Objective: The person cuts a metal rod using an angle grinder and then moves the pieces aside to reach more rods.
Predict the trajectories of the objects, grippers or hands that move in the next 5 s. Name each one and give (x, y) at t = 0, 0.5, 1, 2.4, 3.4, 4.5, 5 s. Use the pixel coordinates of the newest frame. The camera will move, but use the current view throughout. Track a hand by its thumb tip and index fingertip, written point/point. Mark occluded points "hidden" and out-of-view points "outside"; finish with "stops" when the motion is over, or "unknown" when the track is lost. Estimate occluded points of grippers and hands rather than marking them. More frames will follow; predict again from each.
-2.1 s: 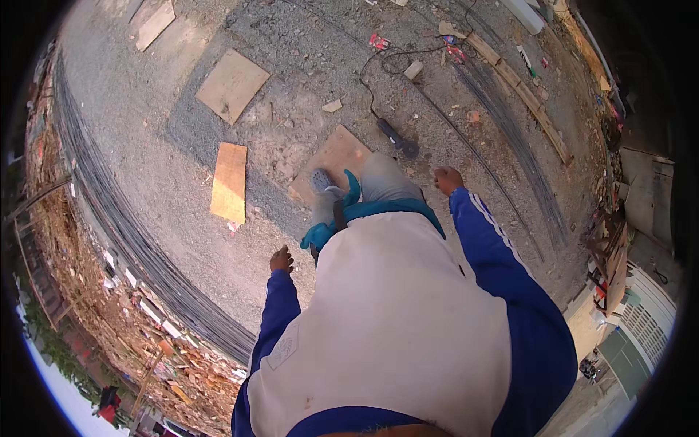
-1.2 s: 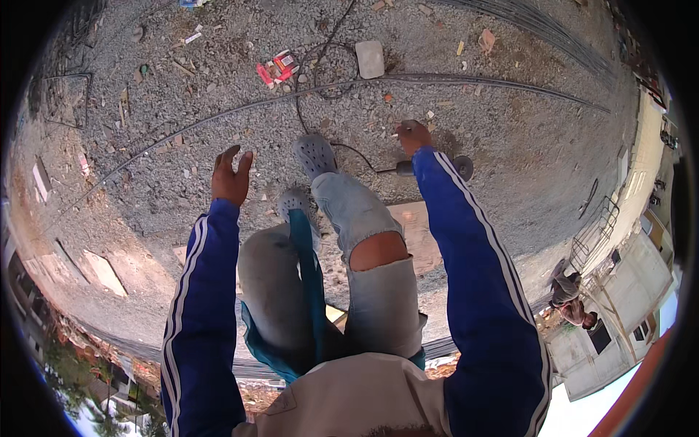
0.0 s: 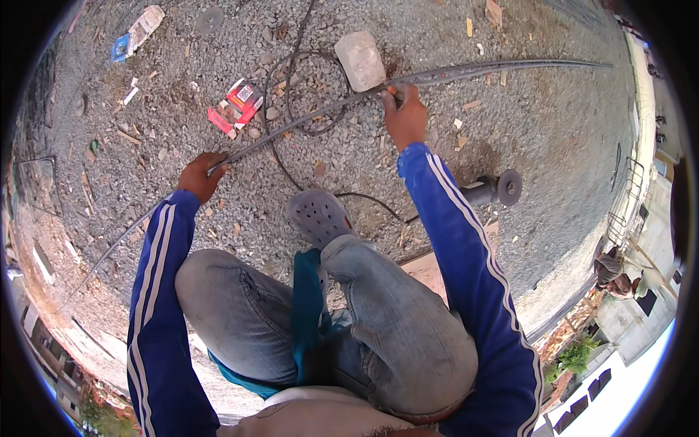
angle grinder: (484, 191) (484, 191) (484, 191) (474, 196) (503, 123) (394, 108) (418, 113)
long steel rod: (306, 119) (310, 117) (316, 114) (317, 85) (318, 76) (315, 84) (315, 84)
small orange brick chip: (391, 91) (400, 99) (396, 112) stops
left hand: (224, 169)/(223, 156) (228, 161)/(227, 155) (229, 162)/(223, 158) (232, 129)/(220, 108) (244, 117)/(232, 110) (387, 177)/(384, 168) (410, 182)/(402, 170)
right hand: (387, 95)/(396, 89) (392, 108)/(400, 104) (378, 125)/(390, 115) (469, 190)/(467, 198) (469, 125)/(481, 124) (423, 93)/(378, 91) (422, 98)/(390, 113)

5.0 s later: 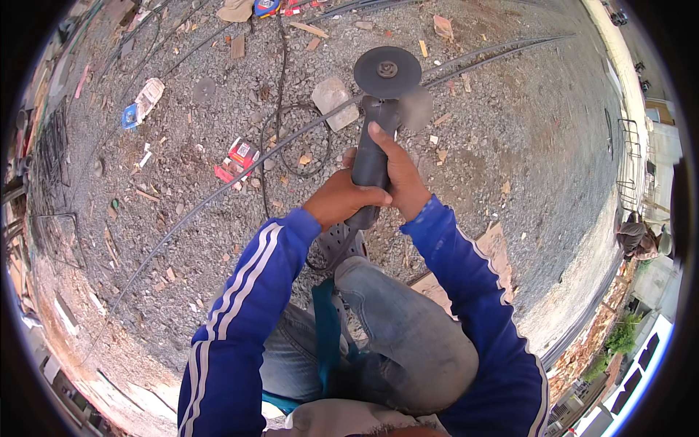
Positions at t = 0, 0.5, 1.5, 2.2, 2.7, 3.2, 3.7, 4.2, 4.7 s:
angle grinder: (378, 137) (378, 138) (409, 116) (402, 120) stops
left hand: (388, 197)/(383, 190) (391, 196)/(384, 187) (288, 150)/(272, 142) (270, 157)/(261, 166) stops
right hand: (382, 124)/(363, 144) (411, 127)/(384, 127) (396, 128)/(401, 126) (394, 137)/(406, 127) stops

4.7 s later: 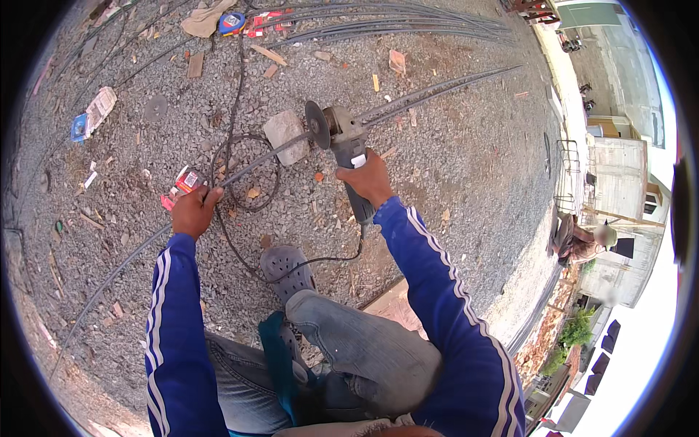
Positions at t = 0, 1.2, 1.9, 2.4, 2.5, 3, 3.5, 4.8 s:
angle grinder: (349, 154) (349, 150) (348, 151) (348, 153) (347, 153) (347, 152) (348, 151) (379, 185)
right hand: (339, 172)/(356, 159) (341, 170)/(354, 160) (342, 169)/(355, 158) (343, 171)/(355, 160) (343, 171)/(355, 160) (343, 171)/(357, 159) (345, 170)/(358, 158) (404, 175)/(385, 174)

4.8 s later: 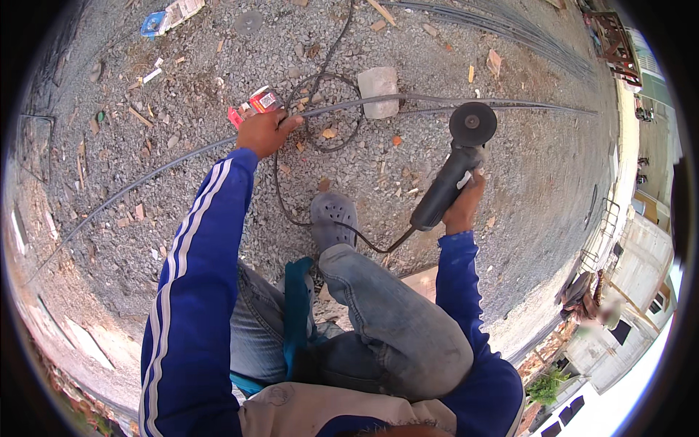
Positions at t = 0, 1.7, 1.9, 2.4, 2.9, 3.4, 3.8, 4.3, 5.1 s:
angle grinder: (454, 169) (459, 216) stops
long steel rod: (325, 108) hidden hidden hidden hidden (51, 258) (58, 248) (66, 246) (59, 254)
shorter steel rod piece: hidden hidden hidden hidden hidden (465, 121) hidden outside (509, 34)
right hand: (476, 169)/(458, 162) (473, 192)/(466, 194) unknown

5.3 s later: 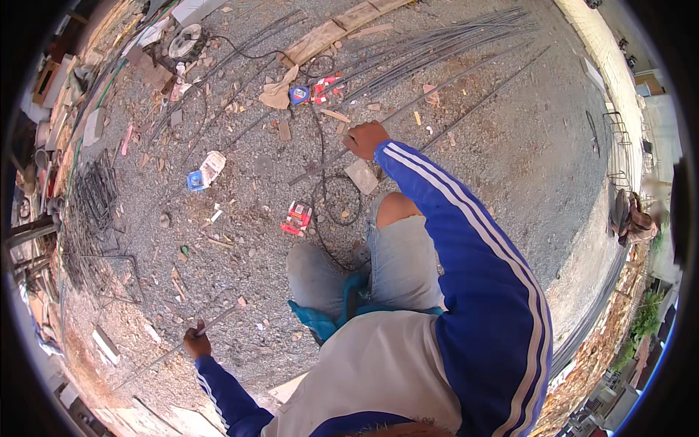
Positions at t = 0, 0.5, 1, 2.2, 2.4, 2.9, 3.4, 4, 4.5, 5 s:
long steel rod: (182, 344) (180, 345) (180, 341) (191, 347) (194, 335) (203, 316) outside outside (663, 270) (621, 80)
shorter steel rod piece: (404, 107) (420, 132) (434, 118) (447, 74) (441, 84) hidden hidden hidden hidden hidden
left hand: (201, 322)/(200, 338) (202, 324)/(201, 340) (202, 317)/(200, 332) (215, 321)/(212, 337) (220, 305)/(217, 323) (231, 281)/(227, 302) (475, 394)/(444, 371) (530, 426)/(494, 436) (637, 247)/(627, 269) (609, 87)/(603, 92)
right hand: (343, 142)/(355, 145) (391, 151)/(400, 156) (402, 144)/(406, 147) (429, 86)/(422, 88) (414, 96)/(408, 96) (364, 195)/(359, 178) (572, 278)/(538, 315) unknown

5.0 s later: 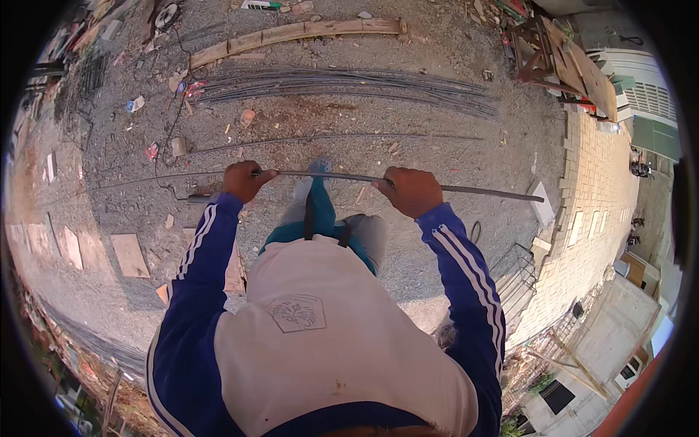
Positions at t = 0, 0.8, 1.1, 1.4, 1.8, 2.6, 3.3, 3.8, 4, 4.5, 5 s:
long steel rod: (262, 173) (399, 148) (411, 143) (419, 145) (421, 143) (395, 162) (415, 152) (423, 150) stops
left hand: (273, 175)/(260, 173) (457, 216)/(445, 214) (455, 225)/(443, 221) stops
right hand: (378, 186)/(394, 185) (455, 164)/(455, 162) (444, 153)/(440, 151) (448, 154)/(446, 152) (453, 150)/(452, 155) (460, 177)/(455, 180) (457, 154)/(456, 161) (452, 149)/(452, 159) stops

